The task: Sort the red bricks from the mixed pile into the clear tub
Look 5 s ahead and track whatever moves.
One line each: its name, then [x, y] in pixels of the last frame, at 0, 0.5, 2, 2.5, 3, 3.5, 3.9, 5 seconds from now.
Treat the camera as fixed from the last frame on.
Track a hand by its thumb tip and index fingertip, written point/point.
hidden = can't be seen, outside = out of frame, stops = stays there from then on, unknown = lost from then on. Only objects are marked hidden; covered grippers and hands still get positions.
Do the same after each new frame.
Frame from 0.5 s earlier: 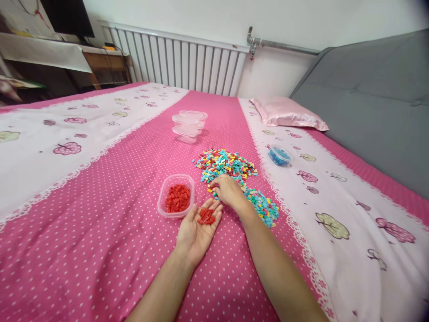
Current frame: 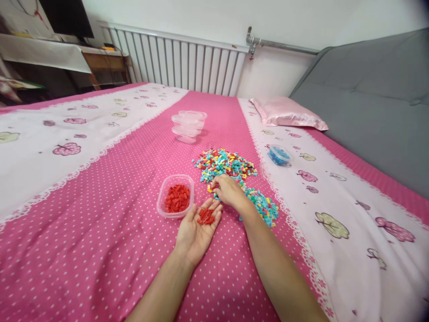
handful of red bricks: [206, 216] [206, 216] [161, 182] hidden hidden hidden hidden hidden
small bunch of red bricks: hidden hidden hidden hidden hidden [215, 199] [205, 216] [206, 215]
left hand: [199, 205]/[211, 199] [199, 205]/[210, 199] [157, 171]/[164, 166] [191, 175]/[201, 173] [207, 205]/[214, 199] [202, 204]/[213, 198] stops
right hand: [216, 190]/[212, 188] [220, 190]/[215, 190] [250, 176]/[244, 176] [243, 193]/[239, 190] [241, 185]/[239, 185] [219, 194]/[214, 194] [247, 189]/[240, 189] [249, 187]/[248, 183]

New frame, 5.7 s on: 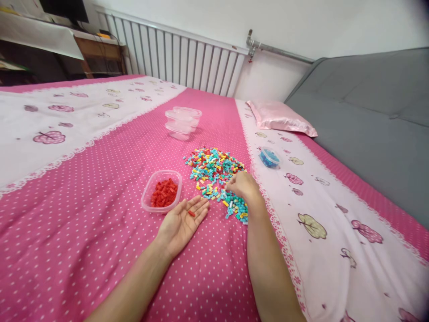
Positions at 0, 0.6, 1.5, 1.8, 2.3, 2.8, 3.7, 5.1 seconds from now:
right hand: [227, 188]/[228, 189] [224, 183]/[226, 185] [213, 181]/[209, 179] [202, 180]/[197, 171] [209, 186]/[202, 188] [204, 183]/[196, 173] [199, 178]/[190, 171] [206, 199]/[205, 198]

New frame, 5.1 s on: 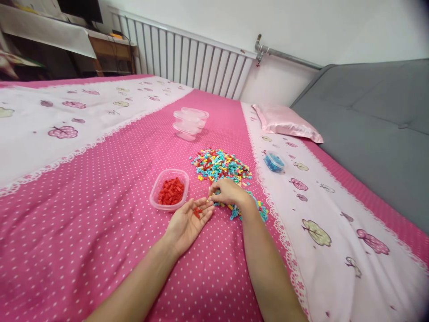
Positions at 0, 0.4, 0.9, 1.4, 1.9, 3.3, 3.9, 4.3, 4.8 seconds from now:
right hand: [212, 199]/[210, 198] [238, 198]/[233, 194] [214, 184]/[209, 181] [217, 180]/[213, 178] [227, 177]/[220, 173] [220, 174]/[217, 171] [243, 171]/[238, 169] [238, 184]/[233, 180] [236, 183]/[229, 180]

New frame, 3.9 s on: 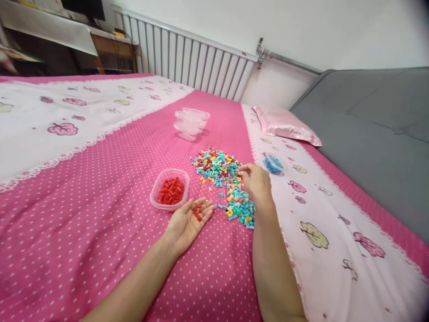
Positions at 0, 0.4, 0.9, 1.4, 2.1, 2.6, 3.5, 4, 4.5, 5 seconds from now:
right hand: [243, 173]/[238, 170] [238, 185]/[233, 181] [236, 184]/[229, 181] [234, 188]/[224, 191] [227, 185]/[219, 188] [221, 185]/[214, 184] [219, 184]/[209, 183] [220, 184]/[211, 183] [222, 184]/[213, 182] [217, 183]/[207, 182]

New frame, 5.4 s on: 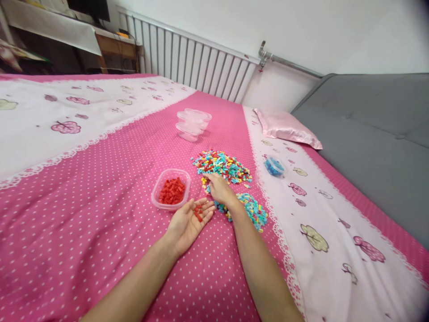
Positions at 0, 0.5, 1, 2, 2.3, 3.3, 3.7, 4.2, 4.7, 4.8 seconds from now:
right hand: [211, 183]/[201, 175] [222, 186]/[210, 187] [219, 183]/[208, 179] [215, 189]/[209, 187] [216, 187]/[211, 186] [226, 180]/[220, 169] [216, 184]/[203, 179] [230, 182]/[219, 179] [226, 190]/[221, 188] [224, 191]/[220, 189]

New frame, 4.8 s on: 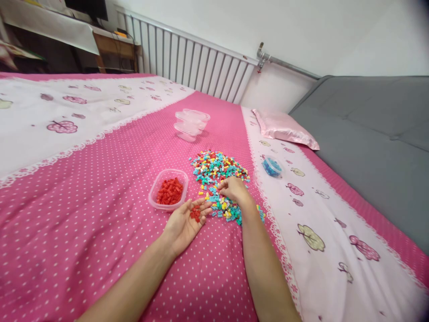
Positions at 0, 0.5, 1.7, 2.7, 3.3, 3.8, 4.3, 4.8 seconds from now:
right hand: [222, 192]/[218, 190] [219, 185]/[215, 186] [213, 195]/[207, 192] [222, 181]/[217, 178] [216, 185]/[214, 185] [218, 182]/[215, 181] [205, 184]/[200, 181] [201, 187]/[199, 184]

